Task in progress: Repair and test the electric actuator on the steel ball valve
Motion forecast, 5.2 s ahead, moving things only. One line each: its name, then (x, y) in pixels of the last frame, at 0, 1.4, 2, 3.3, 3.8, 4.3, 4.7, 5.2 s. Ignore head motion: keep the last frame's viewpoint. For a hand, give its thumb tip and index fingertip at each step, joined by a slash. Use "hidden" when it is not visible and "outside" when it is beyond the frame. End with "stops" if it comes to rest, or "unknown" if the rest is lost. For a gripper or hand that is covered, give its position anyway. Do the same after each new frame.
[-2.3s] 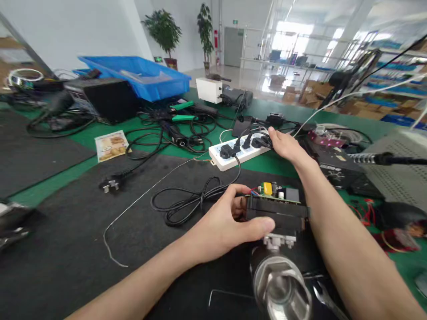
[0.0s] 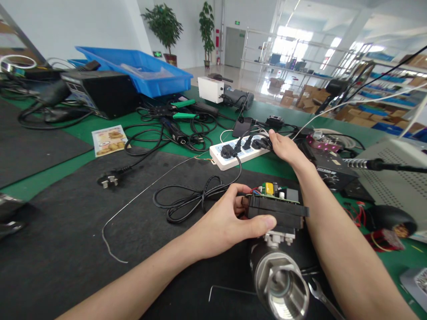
electric actuator on steel ball valve: (276, 225) (275, 225) (274, 228) (273, 233) stops
left hand: (277, 221)/(256, 195) (278, 221)/(256, 195) (273, 229)/(256, 195) (272, 235)/(255, 196) stops

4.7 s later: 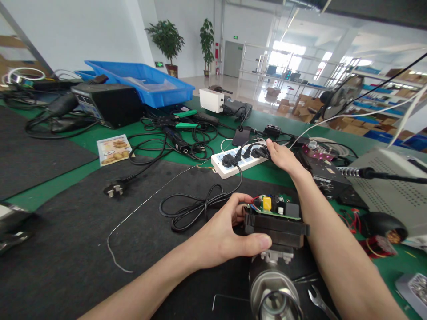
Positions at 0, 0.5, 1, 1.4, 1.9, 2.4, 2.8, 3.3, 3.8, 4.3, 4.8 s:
electric actuator on steel ball valve: (274, 241) (274, 241) (277, 253) (300, 302) outside outside outside outside outside (285, 267) (276, 281)
left hand: (272, 244)/(256, 205) (273, 244)/(256, 204) (276, 266)/(260, 208) outside/(272, 229) unknown
right hand: (266, 141)/(268, 150) (266, 141)/(268, 150) (263, 144)/(267, 149) (356, 213)/(340, 201) outside outside outside outside outside/(346, 284) outside/(292, 204) outside/(273, 208)

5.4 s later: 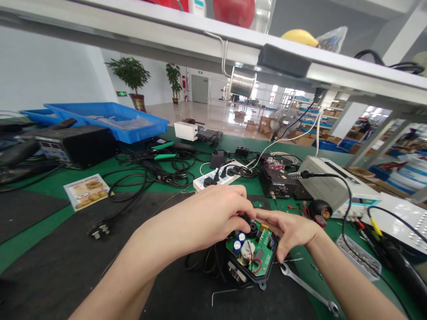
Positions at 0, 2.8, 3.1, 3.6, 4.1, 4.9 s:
electric actuator on steel ball valve: (250, 253) (257, 257) stops
thin L-shaped hex key: (230, 291) hidden (274, 257) stops
left hand: (251, 227)/(258, 229) (258, 230)/(264, 234) stops

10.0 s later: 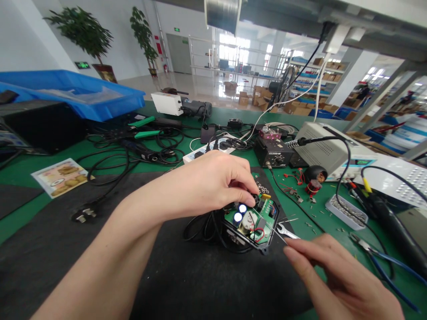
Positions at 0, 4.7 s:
electric actuator on steel ball valve: (251, 224) (251, 213)
thin L-shaped hex key: (274, 230) (266, 265)
left hand: (254, 199)/(262, 201) (256, 250)/(254, 181)
right hand: (287, 258)/(283, 247) (288, 230)/(289, 218)

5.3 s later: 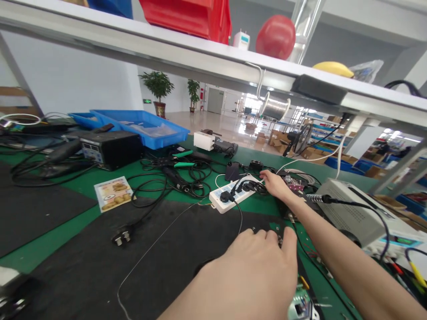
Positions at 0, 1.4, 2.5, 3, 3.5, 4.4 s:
electric actuator on steel ball valve: (298, 300) (291, 278) (266, 265) (262, 262) (263, 272) (331, 307)
left hand: (286, 301)/(289, 244) (275, 278)/(285, 241) (261, 279)/(245, 239) (264, 293)/(252, 226) (254, 317)/(262, 226) outside/(328, 274)
right hand: (258, 179)/(260, 175) (250, 181)/(253, 178) (263, 285)/(275, 249) (267, 266)/(276, 251) (276, 304)/(266, 231) outside

